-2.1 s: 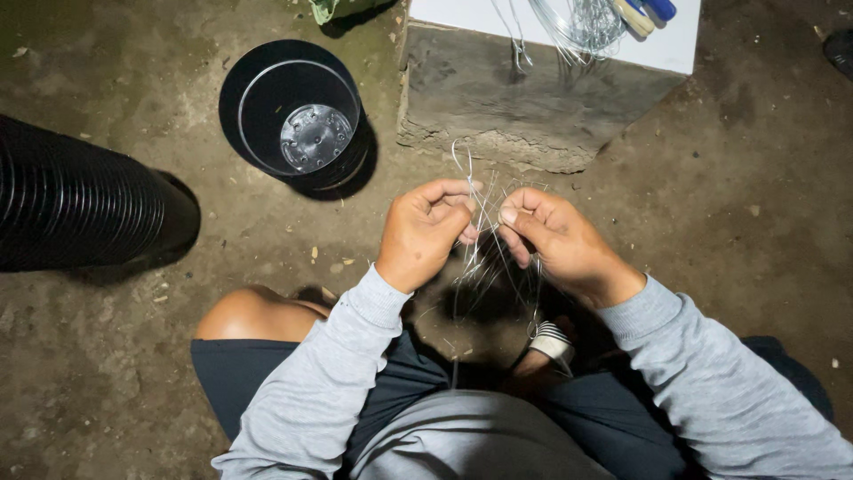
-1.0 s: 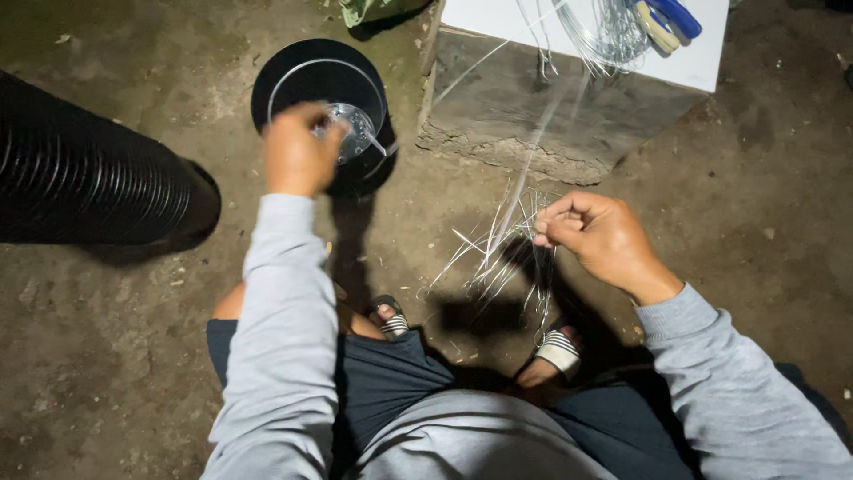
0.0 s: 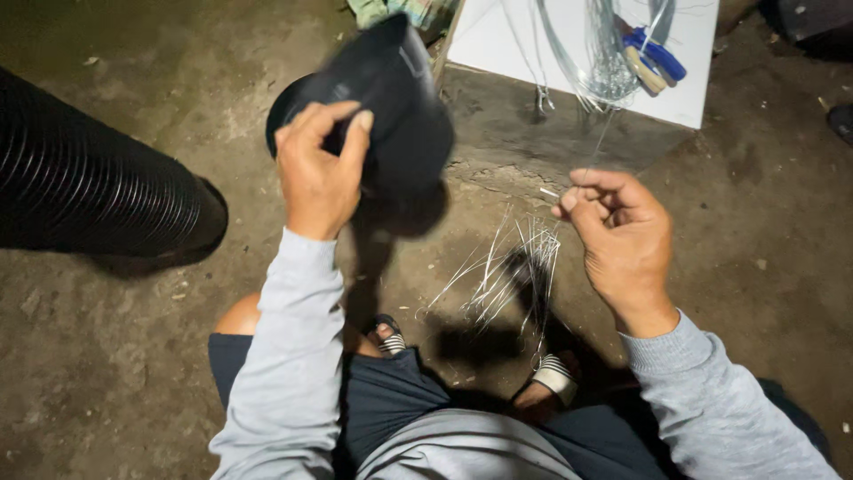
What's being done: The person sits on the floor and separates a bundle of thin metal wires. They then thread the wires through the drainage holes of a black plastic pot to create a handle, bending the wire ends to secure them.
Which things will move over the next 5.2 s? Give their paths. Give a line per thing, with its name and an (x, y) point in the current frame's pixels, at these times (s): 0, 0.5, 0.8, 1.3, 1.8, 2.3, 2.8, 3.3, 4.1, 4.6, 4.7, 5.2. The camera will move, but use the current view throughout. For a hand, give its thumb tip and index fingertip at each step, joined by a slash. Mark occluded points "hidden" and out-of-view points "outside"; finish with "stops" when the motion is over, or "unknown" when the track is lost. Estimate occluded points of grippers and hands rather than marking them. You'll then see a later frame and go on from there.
black plastic pot: (378, 107) (502, 232) (501, 236) (490, 210) (478, 217) (495, 251) (482, 272) (496, 226) (484, 238) (475, 281) stops
thin metal wire hanger: (606, 120) (613, 117) (600, 111) (582, 119) (536, 117) (479, 117) (432, 95) (458, 176) (513, 128) (525, 115) (518, 117) (513, 104)
left hand: (364, 123)/(353, 117) (454, 211)/(454, 203) (449, 209)/(451, 203) (465, 226)/(461, 219) (470, 236)/(469, 220) (503, 230)/(500, 211) (506, 243)/(507, 240) (499, 259)/(502, 256) (502, 235)/(503, 234) (517, 242)/(518, 236) stops
right hand: (572, 196)/(574, 178) (575, 186)/(584, 166) (573, 191)/(578, 171) (569, 199)/(570, 183) (547, 211)/(547, 199) (511, 234)/(519, 224) (511, 258)/(516, 247) (510, 265)/(520, 255) (518, 259)/(518, 251) (505, 255)/(520, 249) (511, 252)/(519, 244) (521, 270)/(517, 268)

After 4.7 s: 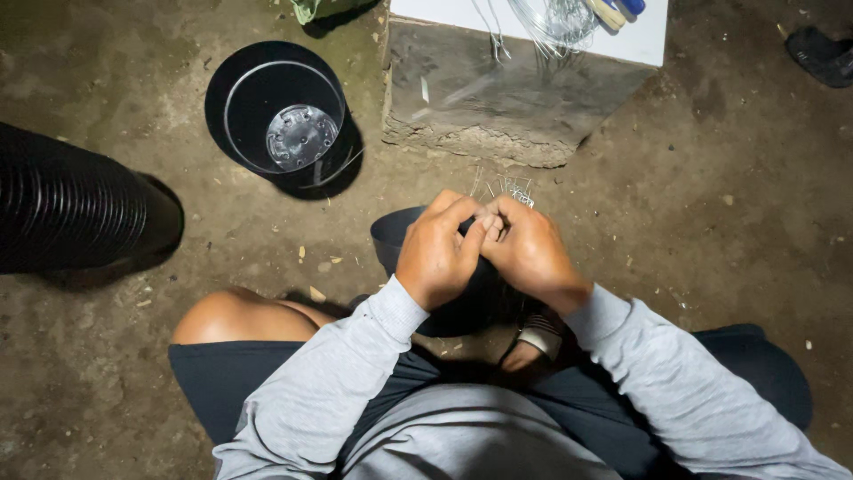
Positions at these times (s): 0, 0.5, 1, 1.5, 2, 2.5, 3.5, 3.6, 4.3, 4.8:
black plastic pot: (449, 267) (453, 267) (469, 262) (494, 265) (503, 269) (461, 247) (471, 239) (471, 240) (468, 241) (452, 232)
thin metal wire hanger: (473, 87) (466, 72) (497, 154) (450, 111) (496, 111) (517, 117) (497, 108) (487, 109) (488, 111) (462, 117)
left hand: (484, 222)/(484, 217) (483, 222)/(482, 215) (446, 181)/(410, 158) (407, 198)/(413, 194) (462, 254)/(480, 228) (472, 243)/(483, 201) (465, 224)/(465, 215) (465, 225)/(464, 216) (464, 226)/(461, 217) (471, 229)/(466, 216)
right hand: (482, 229)/(490, 220) (494, 247)/(490, 244) (509, 245)/(507, 248) (575, 198)/(578, 204) (576, 173)/(555, 162) (501, 210)/(496, 199) (507, 211)/(504, 199) (503, 216)/(501, 201) (500, 215)/(498, 200) (496, 218)/(498, 202)

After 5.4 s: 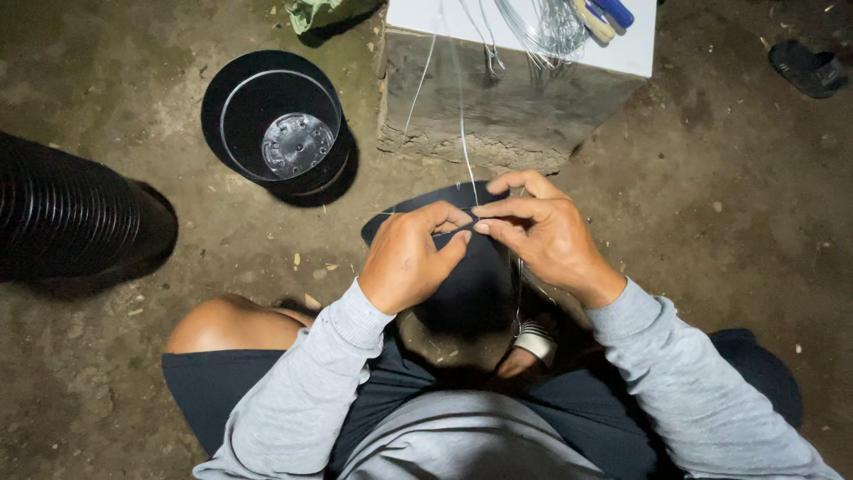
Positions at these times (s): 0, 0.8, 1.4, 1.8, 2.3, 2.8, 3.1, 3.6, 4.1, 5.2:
black plastic pot: (456, 253) (453, 215) (464, 237) (449, 219) (442, 222) (447, 243) (451, 248) (453, 218) (413, 225) (340, 251)
thin metal wire hanger: (462, 120) (460, 118) (462, 118) (447, 119) (472, 121) (471, 120) (481, 117) (350, 101) (390, 163) (189, 169)
left hand: (466, 236)/(463, 223) (468, 234)/(471, 233) (480, 227)/(477, 224) (467, 212)/(467, 216) (471, 219)/(470, 212) (476, 224)/(475, 217) (472, 226)/(470, 218) (404, 143)/(358, 105) (387, 143)/(394, 133) (197, 178)/(218, 146)
right hand: (487, 229)/(482, 210) (481, 242)/(493, 229) (487, 240)/(485, 229) (484, 237)/(485, 227) (479, 240)/(487, 241) (474, 234)/(480, 237) (480, 256)/(479, 246) (459, 285)/(466, 280) (433, 295)/(431, 279) (394, 311)/(366, 292)

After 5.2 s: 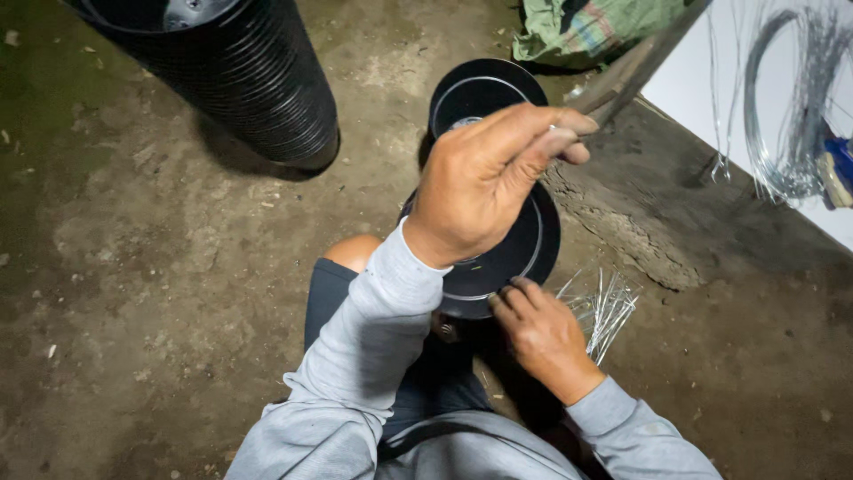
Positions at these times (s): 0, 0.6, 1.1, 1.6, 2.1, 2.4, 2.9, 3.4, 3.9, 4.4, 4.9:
black plastic pot: (490, 247) (476, 210) outside (164, 23) hidden hidden hidden hidden hidden hidden hidden
left hand: (563, 141)/(575, 125) (430, 105)/(415, 52) (219, 122)/(222, 106) (224, 121)/(230, 112) (300, 88)/(293, 67) (353, 76)/(382, 46) (396, 83)/(423, 60) (411, 86)/(440, 67) (419, 86)/(450, 70) (448, 95)/(474, 84) (467, 98)/(489, 91)
right hand: (505, 322)/(492, 293) (517, 296)/(494, 278) outside (203, 71)/(208, 53) (545, 187)/(541, 167) (619, 287)/(619, 283) (548, 311)/(553, 302) (558, 310)/(561, 306) (597, 337)/(596, 327) (560, 308)/(565, 293) (599, 336)/(598, 336)

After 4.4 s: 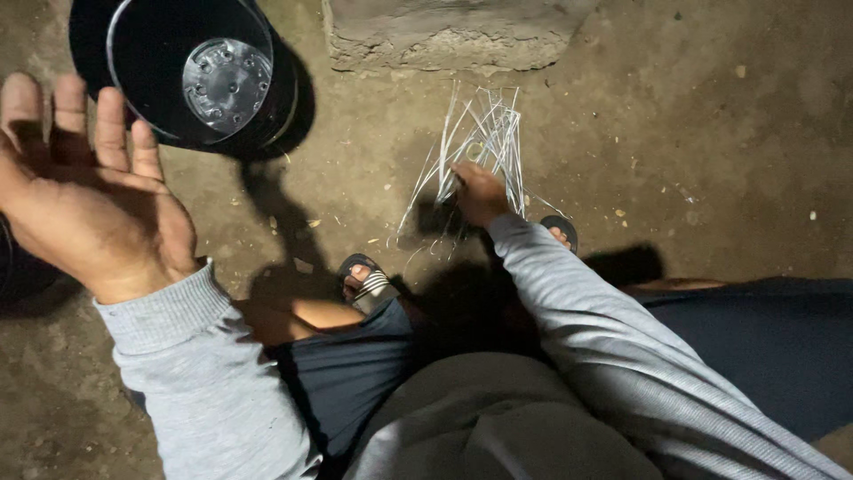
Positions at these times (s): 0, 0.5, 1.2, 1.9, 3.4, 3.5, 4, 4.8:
thin metal wire hanger: hidden (514, 166) (511, 122) (532, 130) (500, 223) (498, 224) (493, 227) (474, 233)
left hand: outside/(31, 94) (15, 140)/(65, 82) (402, 167)/(394, 137) (393, 161)/(388, 137) (488, 226)/(497, 213) (491, 229)/(496, 222) (479, 239)/(485, 229) (483, 208)/(492, 182)
right hand: (459, 181)/(453, 164) (511, 177)/(512, 177) (538, 134)/(535, 131) (614, 131)/(610, 128) (520, 169)/(509, 170) (518, 174)/(507, 174) (518, 181)/(506, 172) (512, 202)/(497, 200)

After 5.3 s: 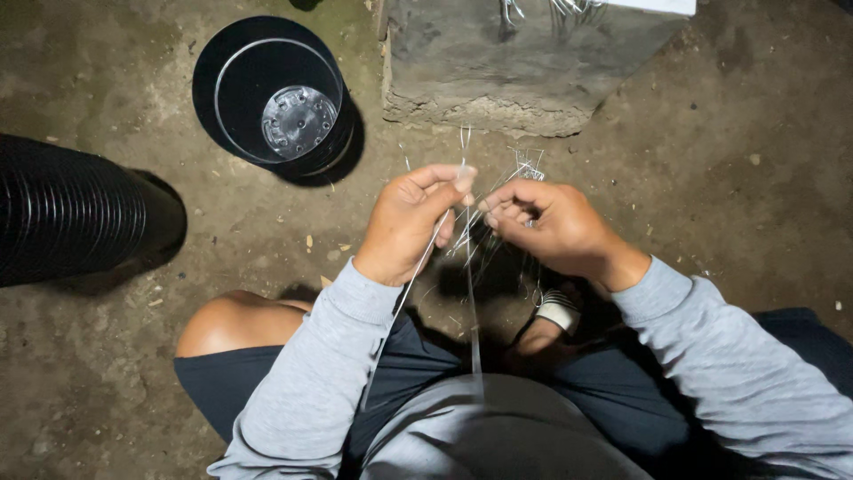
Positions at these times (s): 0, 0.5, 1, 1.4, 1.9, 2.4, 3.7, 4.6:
black plastic pot: (272, 95) (272, 95) (272, 95) (268, 95) (249, 78) (433, 158) (466, 198) (457, 201)
thin metal wire hanger: (460, 233) (440, 164) (510, 95) (578, 86) (546, 70) (588, 82) (471, 86) (469, 88)
left hand: (463, 186)/(475, 176) (430, 157)/(424, 139) (402, 151)/(403, 116) (336, 136)/(322, 128) (313, 111)/(307, 109) (407, 141)/(403, 134) (462, 191)/(469, 173) (463, 193)/(468, 176)
right hand: (494, 224)/(488, 211) (507, 212)/(496, 199) (550, 183)/(554, 178) (521, 202)/(518, 196) (525, 178)/(516, 157) (519, 167)/(516, 128) (494, 191)/(489, 169) (493, 194)/(485, 175)

